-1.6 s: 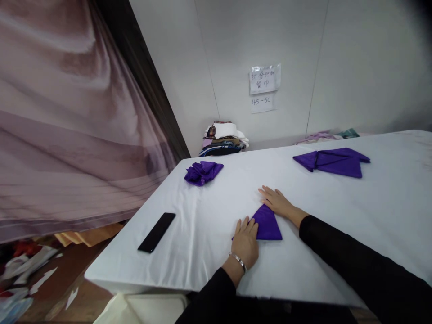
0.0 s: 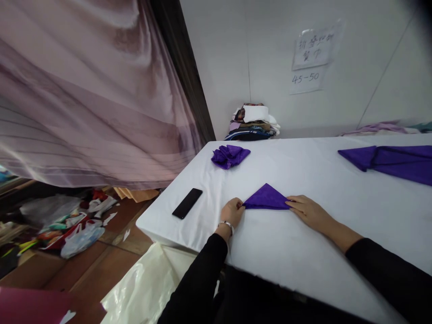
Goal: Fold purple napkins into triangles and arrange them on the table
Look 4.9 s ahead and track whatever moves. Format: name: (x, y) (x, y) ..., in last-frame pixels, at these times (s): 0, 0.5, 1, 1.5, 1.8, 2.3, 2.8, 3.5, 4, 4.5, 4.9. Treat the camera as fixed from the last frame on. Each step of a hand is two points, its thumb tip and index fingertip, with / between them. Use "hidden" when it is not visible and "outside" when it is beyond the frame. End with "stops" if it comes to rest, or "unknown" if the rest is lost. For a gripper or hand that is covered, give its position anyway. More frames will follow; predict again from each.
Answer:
purple napkin folded into a triangle: (267, 198) (267, 198) (268, 198) (268, 198) (268, 198) (275, 199) (273, 200) (271, 203) (267, 198) stops
left hand: (242, 208)/(244, 206) (241, 208)/(243, 207) (241, 207)/(246, 207) (235, 211)/(243, 210) (246, 196)/(248, 188) (275, 204)/(272, 191) unknown
right hand: (292, 208)/(283, 204) (294, 208)/(286, 207) (296, 208)/(288, 208) (297, 214)/(289, 206) (297, 216)/(288, 205) (300, 217)/(290, 204) (307, 208)/(300, 195) (261, 201)/(261, 185) unknown

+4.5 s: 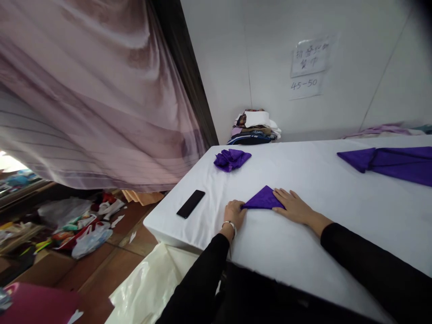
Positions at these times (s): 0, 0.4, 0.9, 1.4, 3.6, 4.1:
purple napkin folded into a triangle: (265, 199) (265, 199) (265, 200) (272, 200) (270, 195) (293, 211)
left hand: (245, 209)/(245, 205) (241, 208)/(245, 207) (236, 210)/(242, 211) (275, 203)/(271, 189) unknown

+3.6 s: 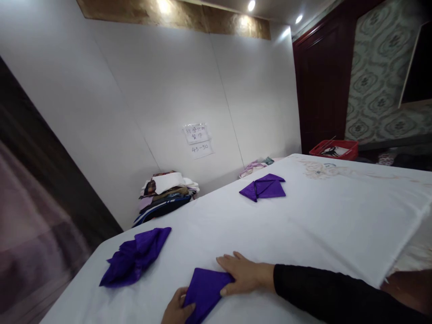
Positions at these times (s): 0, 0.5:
purple napkin folded into a triangle: (206, 290) (234, 297)
right hand: (223, 300)/(215, 260) (227, 288)/(216, 277)

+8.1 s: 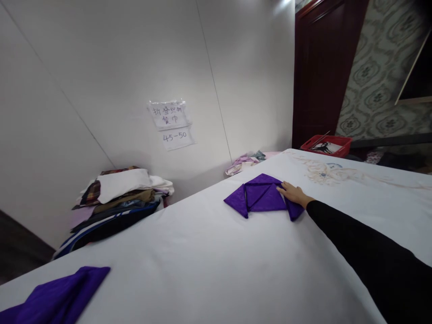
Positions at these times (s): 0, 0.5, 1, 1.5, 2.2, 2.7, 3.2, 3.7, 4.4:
right hand: (278, 189)/(279, 185) (276, 217)/(273, 205) outside outside unknown

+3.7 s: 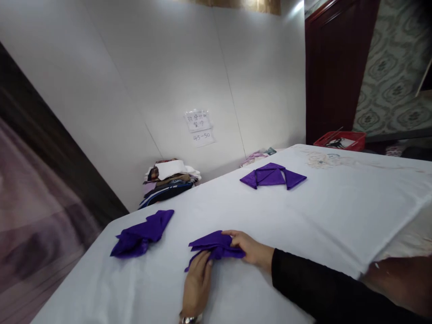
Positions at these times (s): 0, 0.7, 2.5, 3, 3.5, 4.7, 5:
purple cloth napkin: (215, 247) (211, 248) (221, 261) (218, 228) (219, 227) (211, 253) (209, 251)
left hand: (209, 263)/(211, 252) (219, 257)/(223, 261) (210, 260)/(209, 256) (183, 258)/(184, 258) (177, 267)/(179, 266) (167, 263)/(160, 261) (166, 263)/(161, 261)
right hand: (229, 246)/(221, 233) (229, 256)/(223, 234) (233, 227)/(230, 237) (247, 208)/(245, 213) (246, 216)/(252, 216) (243, 210)/(242, 212) (242, 207)/(242, 207)

